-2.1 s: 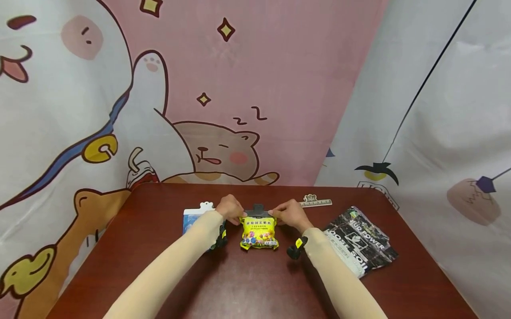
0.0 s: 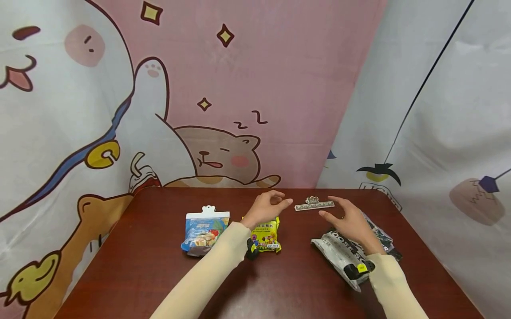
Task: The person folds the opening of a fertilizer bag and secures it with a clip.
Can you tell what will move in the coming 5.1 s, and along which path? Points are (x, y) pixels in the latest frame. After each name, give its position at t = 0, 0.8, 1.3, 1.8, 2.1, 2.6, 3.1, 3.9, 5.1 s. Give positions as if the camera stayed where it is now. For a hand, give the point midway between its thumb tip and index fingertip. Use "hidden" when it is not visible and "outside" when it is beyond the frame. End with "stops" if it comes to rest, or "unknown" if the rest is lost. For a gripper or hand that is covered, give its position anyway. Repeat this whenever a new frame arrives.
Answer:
black and white fertilizer bag: (351, 249) (351, 249) (351, 249) (351, 249) (359, 246) (359, 246) (357, 243) (352, 236) (347, 234)
left hand: (294, 199) (322, 214) (333, 233) (334, 240) (334, 241) (334, 241) (333, 241) (326, 244) (321, 233)
right hand: (331, 205) (390, 216) (409, 228) (412, 250) (409, 257) (397, 246) (389, 236) (382, 218) (373, 211)

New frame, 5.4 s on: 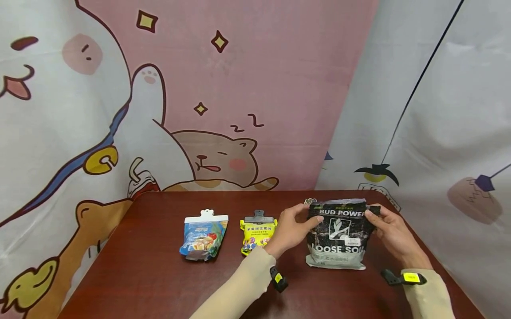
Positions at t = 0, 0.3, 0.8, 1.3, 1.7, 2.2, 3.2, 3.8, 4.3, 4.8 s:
black and white fertilizer bag: (339, 234) (339, 235) (340, 236) (339, 236) (339, 237) (339, 239) (337, 245) stops
left hand: (324, 213) (321, 212) (324, 218) (323, 220) (321, 212) (326, 217) (326, 227) (331, 226) (349, 227) (349, 227)
right hand: (370, 214) (373, 217) (376, 222) (378, 220) (378, 215) (375, 221) (372, 229) (364, 226) (354, 228) (351, 228)

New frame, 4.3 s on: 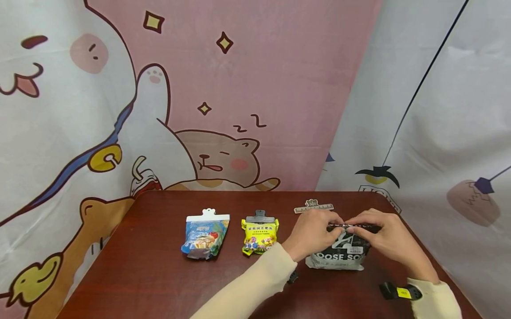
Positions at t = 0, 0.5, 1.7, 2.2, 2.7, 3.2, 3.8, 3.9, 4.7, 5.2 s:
left hand: (350, 228) (350, 228) (344, 229) (342, 229) (340, 229) (339, 229) (334, 230) (334, 229) (330, 229) (329, 226)
right hand: (354, 228) (352, 229) (358, 228) (358, 228) (363, 229) (362, 228) (367, 228) (367, 227) (373, 229) (374, 226)

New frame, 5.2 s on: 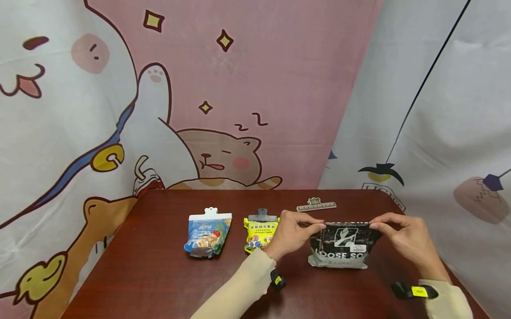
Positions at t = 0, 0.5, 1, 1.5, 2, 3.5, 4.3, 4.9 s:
left hand: (332, 225) (327, 223) (326, 223) (326, 223) (326, 223) (323, 194) (324, 201) (320, 205)

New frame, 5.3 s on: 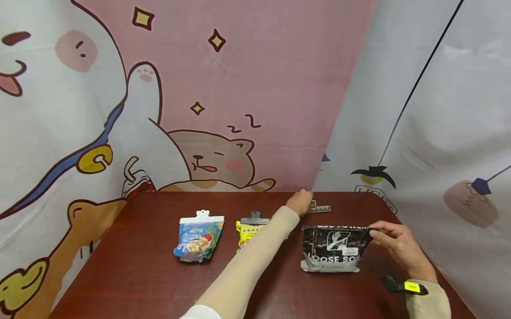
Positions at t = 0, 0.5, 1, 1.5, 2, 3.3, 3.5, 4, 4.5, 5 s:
beige paw-handle bag clip: (313, 208) (315, 209) (316, 205) (313, 201) (309, 201) (323, 204) (327, 207) (335, 216) (341, 221) (350, 224)
left hand: (314, 202) (319, 205) (322, 203) (316, 198) (314, 195) (321, 197) (324, 200) (330, 209) (338, 215) (346, 221)

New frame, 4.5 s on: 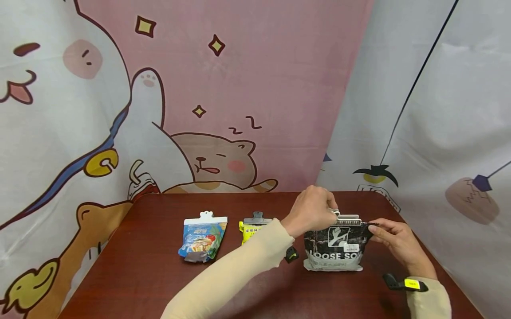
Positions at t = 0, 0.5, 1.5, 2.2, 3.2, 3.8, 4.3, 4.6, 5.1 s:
black and white fertilizer bag: (335, 247) (335, 247) (337, 247) (336, 247) (335, 246) (334, 243) (330, 240) (328, 239) (326, 237)
beige paw-handle bag clip: (339, 219) (347, 222) (353, 221) (350, 220) (342, 218) (338, 213) (331, 209) (327, 207) (322, 207)
left hand: (338, 214) (346, 220) (356, 220) (356, 220) (327, 221) (322, 216) (315, 210) (312, 208) (307, 209)
right hand: (373, 228) (373, 228) (378, 230) (375, 228) (374, 226) (369, 219) (361, 212) (357, 210) (350, 210)

